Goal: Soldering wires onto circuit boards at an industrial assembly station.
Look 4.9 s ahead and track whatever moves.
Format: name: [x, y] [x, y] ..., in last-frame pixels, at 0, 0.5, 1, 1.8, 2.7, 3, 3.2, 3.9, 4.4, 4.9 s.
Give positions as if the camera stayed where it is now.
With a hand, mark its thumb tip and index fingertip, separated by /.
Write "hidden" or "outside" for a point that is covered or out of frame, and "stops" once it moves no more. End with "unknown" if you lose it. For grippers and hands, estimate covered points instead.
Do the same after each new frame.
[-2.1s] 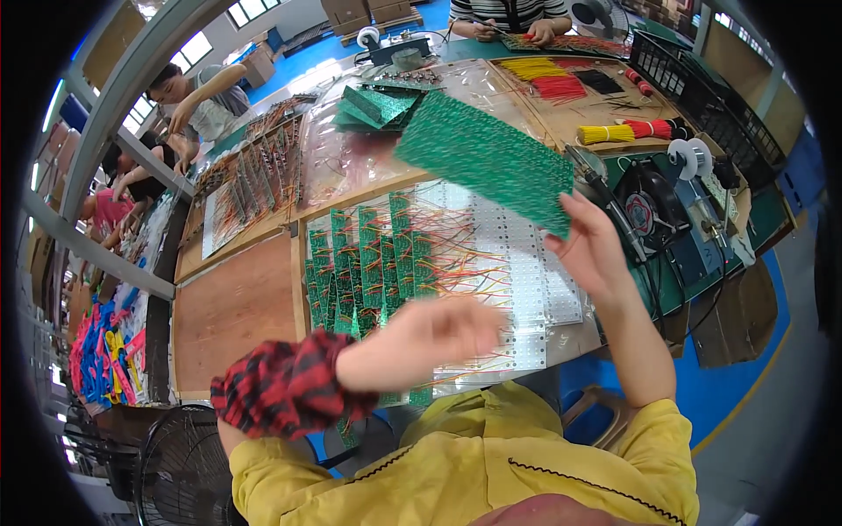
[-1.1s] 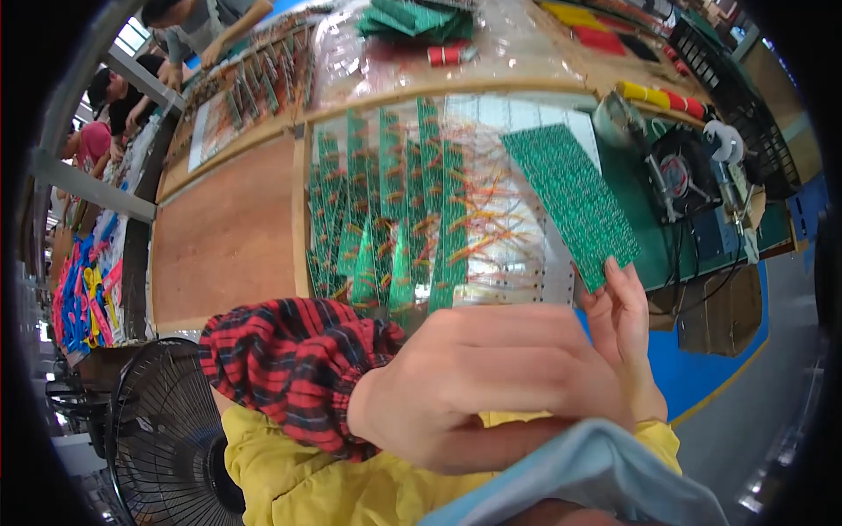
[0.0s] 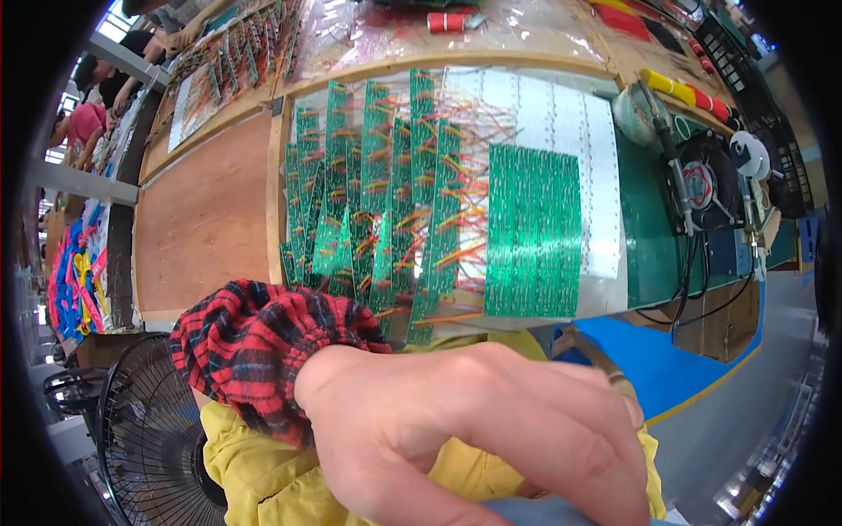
soldering iron: [670, 153] [670, 153] [670, 145] [664, 143] [607, 208] [596, 207] [589, 212] [584, 213] [575, 212] [573, 211]
small bunch of red wires: hidden hidden hidden [417, 18] [496, 172] stops
left hand: outside [451, 23]/[448, 17] [455, 22]/[450, 19] outside [486, 173]/[482, 164] stops
right hand: [565, 501]/[568, 497] [684, 200]/[669, 185] [683, 158]/[666, 143] [685, 161]/[672, 153] [630, 219]/[627, 209] [617, 227]/[619, 216] [606, 233]/[615, 224] [599, 236]/[611, 224] [589, 233]/[602, 223] [586, 234]/[598, 222]

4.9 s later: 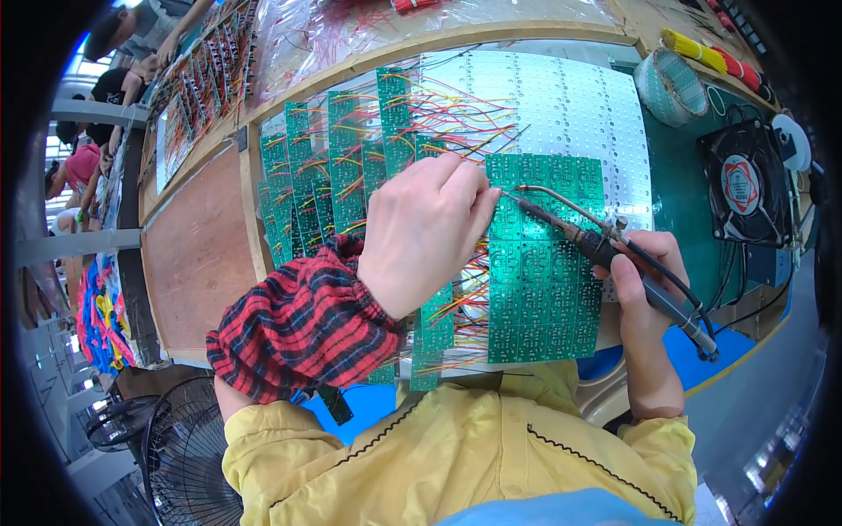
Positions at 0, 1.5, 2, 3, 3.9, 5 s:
soldering iron: [597, 249] [629, 251] [619, 249] [645, 245] [639, 253] [649, 250]
small bunch of red wires: [500, 192] [524, 194] [525, 192] [500, 188] [546, 195] [545, 195]
left hand: [492, 193]/[477, 192] [515, 196]/[501, 187] [515, 195]/[502, 187] [483, 184]/[481, 176] [535, 196]/[530, 186] [534, 196]/[526, 188]
right hand: [611, 262]/[626, 244] [654, 260]/[657, 247] [638, 259]/[646, 245] [667, 256]/[668, 244] [657, 261]/[661, 250] [671, 258]/[671, 248]

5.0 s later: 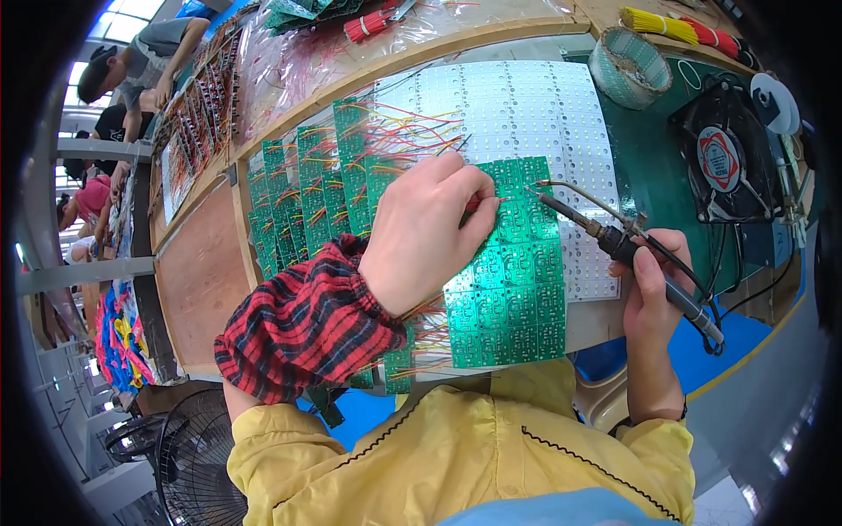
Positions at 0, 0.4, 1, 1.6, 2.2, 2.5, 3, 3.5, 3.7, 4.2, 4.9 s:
soldering iron: [617, 243] [642, 239] [628, 248] [620, 246] [641, 245] [614, 282] [562, 283] [555, 280] [573, 278] [608, 272] [583, 284]
small bunch of red wires: [499, 200] [442, 179] [532, 193] [530, 193] [521, 189] [456, 240] [446, 250] [448, 247] [447, 248] [423, 241] [479, 243]
left hand: [488, 202]/[479, 195] [432, 188]/[431, 180] [520, 198]/[507, 194] [521, 197]/[506, 194] [507, 188]/[494, 182] [436, 240]/[430, 233] [441, 247]/[434, 247] [441, 249]/[432, 246] [441, 248]/[432, 246] [400, 249]/[402, 242] [467, 243]/[463, 239]
right hand: [641, 249]/[643, 238] [664, 249]/[664, 237] [648, 259]/[654, 246] [638, 258]/[646, 244] [666, 255]/[665, 240] [640, 288]/[640, 269] [585, 287]/[594, 274] [573, 289]/[586, 275] [592, 285]/[603, 271] [628, 282]/[632, 266] [603, 293]/[614, 280]

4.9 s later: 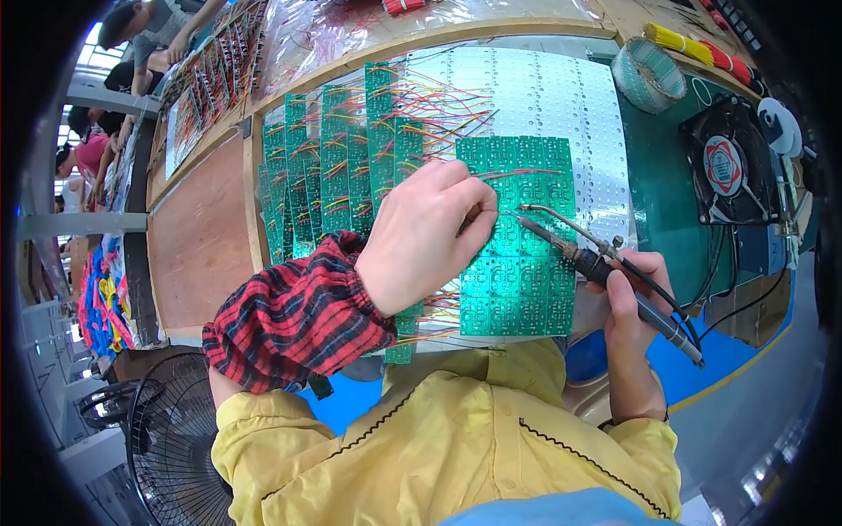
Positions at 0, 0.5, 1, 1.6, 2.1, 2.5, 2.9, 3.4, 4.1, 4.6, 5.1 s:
soldering iron: [592, 266] [603, 264] [663, 226] [654, 222] [653, 220] [658, 225] [636, 264] [614, 271] [620, 270] [631, 270] [640, 276]
small bunch of red wires: [497, 213] [497, 212] [480, 214] stops
small bunch of red wires: hidden hidden hidden hidden outside [513, 173] [516, 210] [518, 212] [517, 211] [508, 214] [549, 217]
left hand: [483, 213]/[480, 208] [486, 212]/[479, 208] [426, 81]/[408, 68] [413, 1]/outside outside [496, 175]/[505, 182] [499, 216]/[499, 206] [504, 215]/[501, 205] [505, 215]/[500, 206] [491, 218]/[490, 209] [537, 218]/[531, 211]
right hand: [610, 275]/[621, 264] [619, 275]/[628, 261] [677, 238]/[675, 222] [670, 238]/[672, 221] [671, 236]/[674, 218] [677, 245]/[676, 222] [654, 280]/[657, 261] [633, 286]/[643, 269] [637, 281]/[645, 269] [649, 283]/[655, 269] [657, 289]/[661, 276]

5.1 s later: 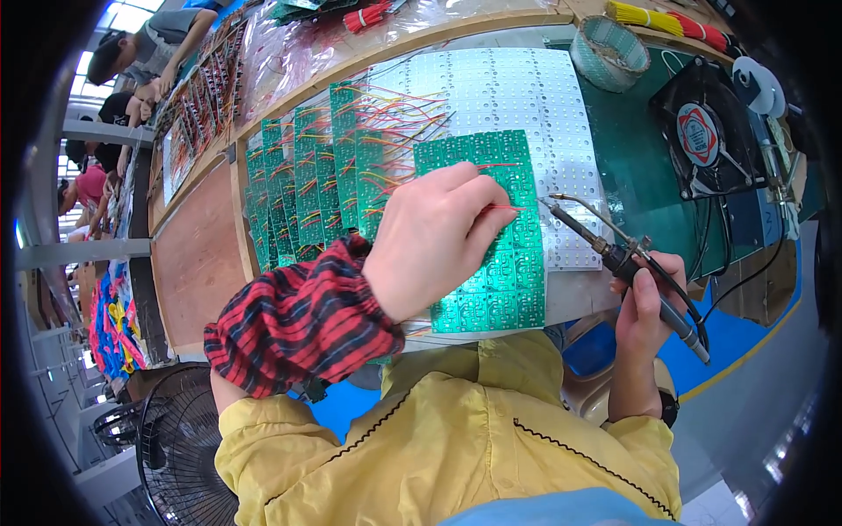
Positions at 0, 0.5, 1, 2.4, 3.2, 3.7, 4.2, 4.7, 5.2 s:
soldering iron: [621, 262] [609, 261] [604, 261] [559, 288] [554, 291] [543, 294] [548, 291] [576, 283] [583, 290]
small bunch of red wires: [513, 209] [517, 206] [518, 203] [436, 252] [438, 253] [438, 252] [438, 251] [424, 254] [463, 249]
left hand: [501, 212]/[494, 205] [506, 207]/[496, 207] [507, 206]/[497, 207] [420, 254]/[421, 248] [425, 254]/[419, 250] [426, 256]/[420, 256] [427, 255]/[419, 256] [408, 260]/[404, 256] [453, 251]/[444, 243]
right hand: [640, 273]/[644, 259] [627, 274]/[636, 261] [621, 271]/[631, 258] [580, 301]/[589, 279] [571, 303]/[585, 283] [560, 305]/[573, 291] [565, 302]/[580, 287] [596, 298]/[605, 278] [603, 304]/[612, 285]

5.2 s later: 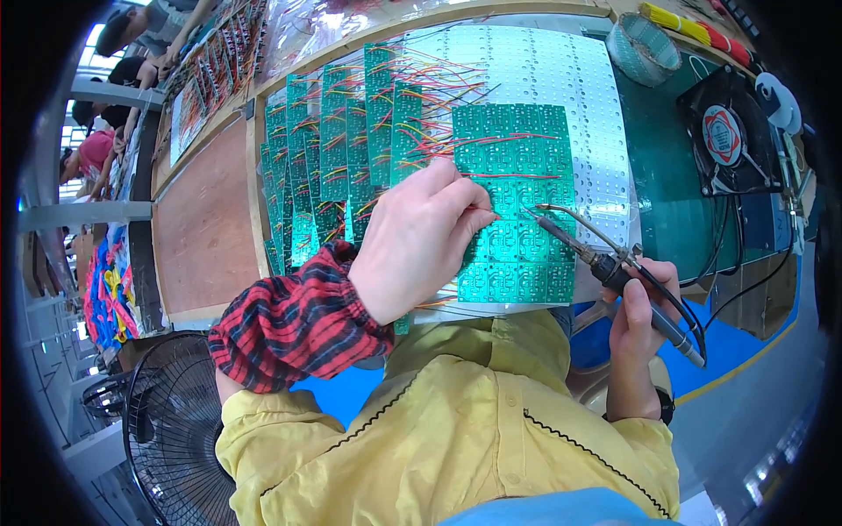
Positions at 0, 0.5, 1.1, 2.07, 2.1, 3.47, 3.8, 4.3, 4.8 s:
soldering iron: [609, 271] [593, 274] [587, 274] [620, 281] [618, 280] [614, 281] [626, 280] [635, 284] [624, 282]
small bunch of red wires: [496, 217] [499, 217] [499, 216] [526, 213] [527, 213] [532, 212] [530, 213] [559, 218] [557, 216]
left hand: [485, 219]/[477, 209] [488, 217]/[478, 212] [487, 219]/[475, 214] [517, 216]/[504, 208] [517, 215]/[504, 207] [523, 212]/[506, 214] [519, 212]/[503, 212] [542, 218]/[533, 210] [546, 216]/[535, 208]
right hand: [629, 286]/[637, 268] [608, 287]/[621, 276] [601, 287]/[616, 277] [639, 295]/[649, 277] [636, 294]/[647, 278] [628, 292]/[641, 281] [643, 294]/[652, 279] [653, 300]/[661, 284] [639, 296]/[652, 284]

